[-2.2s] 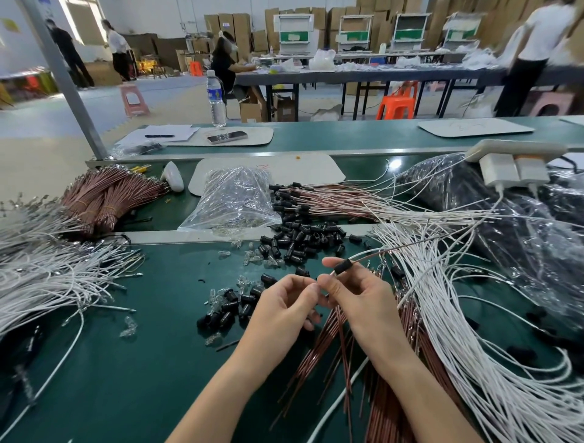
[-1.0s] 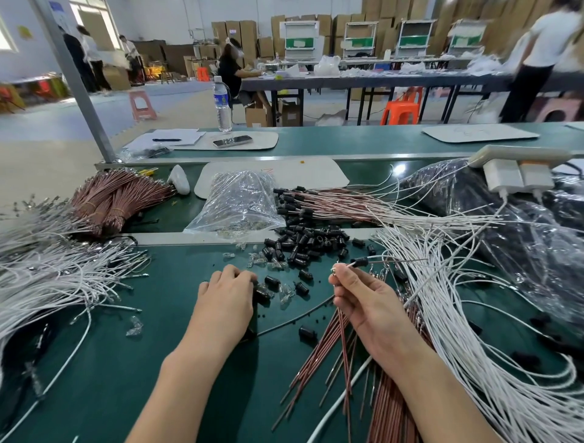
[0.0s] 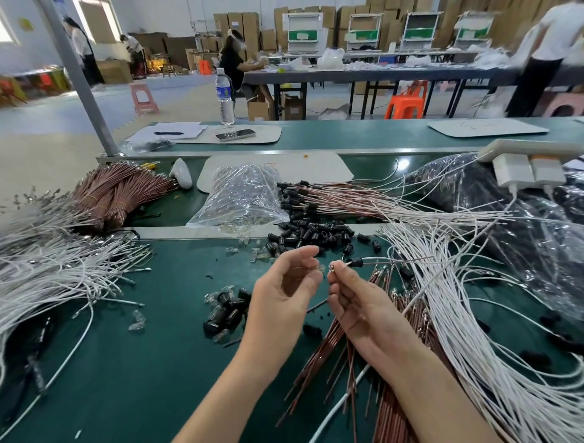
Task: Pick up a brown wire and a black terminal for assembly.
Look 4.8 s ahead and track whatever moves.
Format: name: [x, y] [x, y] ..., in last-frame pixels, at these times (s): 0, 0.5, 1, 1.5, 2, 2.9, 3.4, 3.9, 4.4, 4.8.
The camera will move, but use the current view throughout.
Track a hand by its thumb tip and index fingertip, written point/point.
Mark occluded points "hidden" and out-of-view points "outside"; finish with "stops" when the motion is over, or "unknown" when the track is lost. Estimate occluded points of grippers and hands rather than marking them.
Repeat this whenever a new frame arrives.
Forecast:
brown and white wire pair with black terminal: [357, 263] [356, 264] [357, 263] [354, 265] [355, 266] [351, 267] [345, 264] [345, 266] [331, 276] [326, 278]
small clear plastic insert: [318, 266] [324, 271] [322, 271] [321, 271] [324, 273] [323, 277] [317, 280] [319, 283] hidden hidden
left hand: [318, 275]/[320, 253] [323, 277]/[322, 260] [321, 278]/[323, 264] [322, 278]/[319, 269] [322, 284]/[324, 260] [323, 288]/[321, 274] [321, 289]/[318, 284] [324, 294]/[322, 286] [325, 294]/[326, 286] [313, 292]/[317, 277]
right hand: [334, 267]/[326, 271] [330, 267]/[322, 272] [330, 268]/[324, 271] [327, 271]/[322, 273] [330, 270]/[320, 272] [330, 271]/[320, 276] [354, 260]/[337, 262] [346, 266]/[329, 249] [334, 269]/[313, 261] [329, 272]/[311, 264]

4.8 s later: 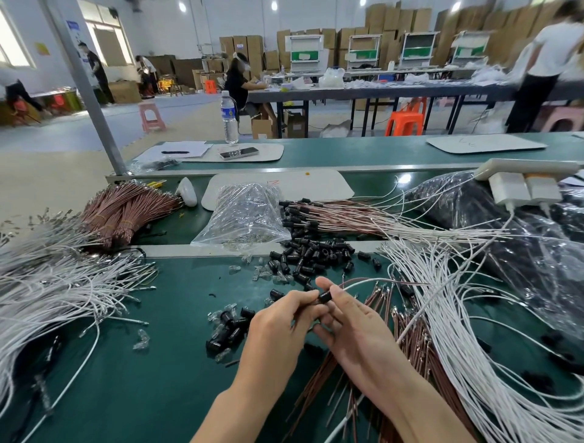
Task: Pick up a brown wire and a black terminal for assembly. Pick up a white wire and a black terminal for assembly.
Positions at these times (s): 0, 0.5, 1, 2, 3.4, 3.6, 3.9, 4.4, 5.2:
brown and white wire pair with black terminal: [327, 296] [319, 297] [317, 306] [315, 300] [266, 208] [308, 156] [353, 206] hidden hidden
brown wire: hidden hidden hidden hidden hidden hidden hidden [352, 302] [249, 280]
left hand: [315, 310]/[318, 295] [326, 307]/[325, 292] [326, 311]/[316, 305] [309, 296]/[300, 310] unknown
right hand: [330, 290]/[312, 281] [327, 292]/[316, 290] [325, 293]/[318, 296] [327, 297]/[317, 296] [350, 209]/[342, 198] [387, 140]/[375, 133] [397, 209]/[390, 211] [399, 233]/[385, 227] [349, 260]/[355, 273]

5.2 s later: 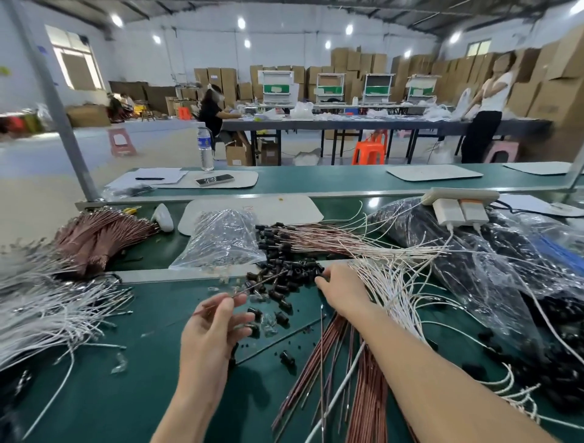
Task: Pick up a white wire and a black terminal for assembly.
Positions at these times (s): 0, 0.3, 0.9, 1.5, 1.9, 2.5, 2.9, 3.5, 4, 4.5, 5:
brown wire: [228, 298] [238, 301] [235, 311] [232, 304] [233, 302] [277, 303] [314, 287] [364, 266] [461, 274] [479, 280] [476, 280]
black terminal: [325, 276] [314, 279] [315, 288] [304, 294] [300, 295] [294, 299] [294, 296] [328, 286] [420, 278] [424, 281] [426, 286]
white wire: hidden hidden hidden hidden hidden hidden hidden hidden hidden [396, 327] [380, 287]
left hand: [226, 297]/[230, 294] [239, 302]/[243, 299] [250, 310]/[253, 307] [241, 303]/[246, 301] [235, 303]/[245, 303] [246, 306]/[250, 302] [259, 310]/[262, 310] [276, 304]/[282, 313] [380, 296]/[367, 305] [381, 300]/[381, 308] [364, 243]/[355, 263]
right hand: [318, 277]/[325, 289] [315, 274]/[313, 275] [319, 297]/[317, 287] [307, 300]/[299, 288] [302, 301]/[299, 289] [299, 304]/[295, 292] [298, 301]/[295, 290] [332, 288]/[329, 273] [425, 282]/[429, 271] [426, 284]/[429, 274] [429, 284]/[433, 276]

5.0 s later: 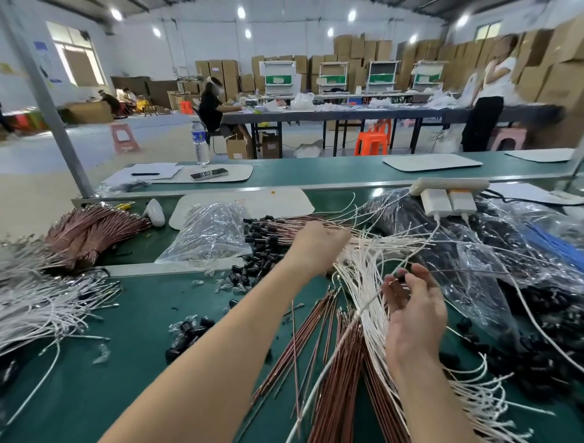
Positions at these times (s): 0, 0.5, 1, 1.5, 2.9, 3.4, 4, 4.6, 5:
brown wire: [452, 270] [398, 267] [397, 258] [356, 265] [336, 269] [337, 270] [336, 274] [332, 269] [331, 268]
black terminal: [403, 277] [357, 276] [365, 273] [324, 281] [305, 279] stops
white wire: [359, 279] [347, 293] [235, 278] [161, 320] [182, 341] [181, 341] stops
left hand: [343, 235]/[334, 254] [333, 264]/[331, 283] [178, 241]/[182, 250] [230, 298]/[231, 284] [255, 306]/[256, 304] [251, 312]/[253, 307] [250, 303]/[254, 304] [249, 305]/[252, 309] [246, 307]/[248, 313]
right hand: [406, 275]/[410, 267] [356, 272]/[355, 264] [366, 267]/[363, 259] [327, 277]/[322, 268] [309, 281]/[304, 269] [309, 281]/[303, 269] [304, 284]/[298, 270] stops

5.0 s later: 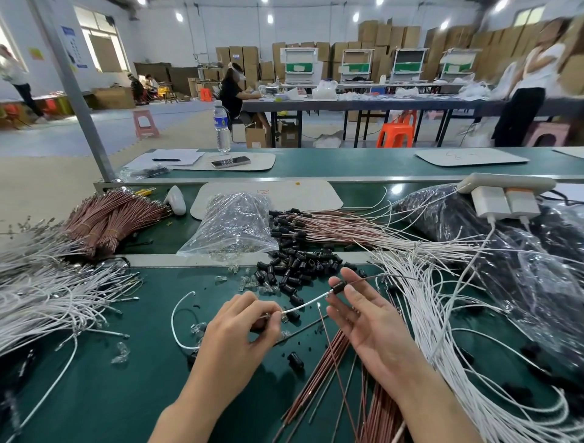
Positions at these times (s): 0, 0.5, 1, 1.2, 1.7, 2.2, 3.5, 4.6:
brown wire: [374, 275] [365, 279] [346, 300] [345, 301] [326, 289] [317, 295] [388, 301] [379, 305]
black terminal: [339, 287] [324, 292] [299, 308] [295, 310] [268, 294] [256, 293] [318, 295] [305, 306]
white wire: [201, 347] [205, 349] [213, 350] [215, 351] [308, 283] [313, 281] [388, 301] [387, 291]
left hand: [277, 314]/[279, 320] [283, 310]/[282, 314] [290, 315]/[294, 304] [291, 318]/[297, 298] [259, 303]/[266, 285] [247, 299]/[256, 285] [286, 317]/[294, 311] [285, 314]/[292, 320]
right hand: [344, 291]/[335, 272] [331, 296]/[321, 277] [306, 308]/[296, 296] [305, 307]/[295, 298] [387, 271]/[376, 270] [441, 265]/[433, 258] [332, 286]/[319, 279] [315, 298]/[305, 282]

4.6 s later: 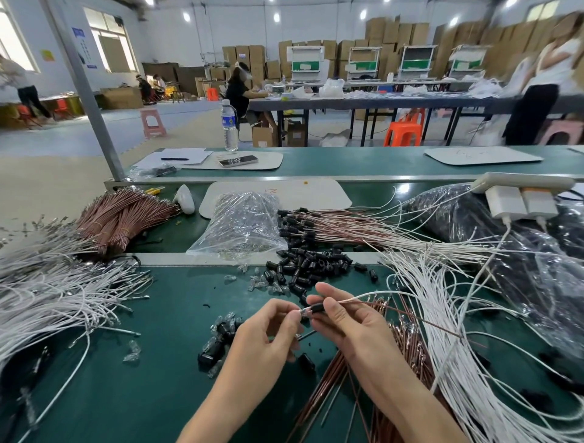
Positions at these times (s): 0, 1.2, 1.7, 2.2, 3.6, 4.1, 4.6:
brown wire: [392, 308] [397, 310] [392, 290] [388, 293] [409, 294] [396, 296] [396, 296]
black terminal: [317, 308] [331, 305] [331, 306] [332, 306] [357, 296] [345, 299] [346, 299]
white wire: [401, 293] [406, 291] [399, 283] [401, 283] [414, 280] [405, 275] [402, 276]
small clear plastic insert: hidden hidden hidden hidden [322, 296] [312, 303] [312, 303]
left hand: [296, 315]/[303, 321] [302, 312]/[308, 316] [296, 313]/[300, 329] [300, 315]/[303, 330] [318, 296]/[327, 291] [307, 304]/[314, 304] [307, 304]/[315, 310]
right hand: [327, 299]/[316, 283] [311, 311]/[311, 294] [308, 314]/[311, 291] [307, 316]/[313, 287] [332, 294]/[321, 296] [318, 301]/[312, 294] [319, 303]/[312, 296]

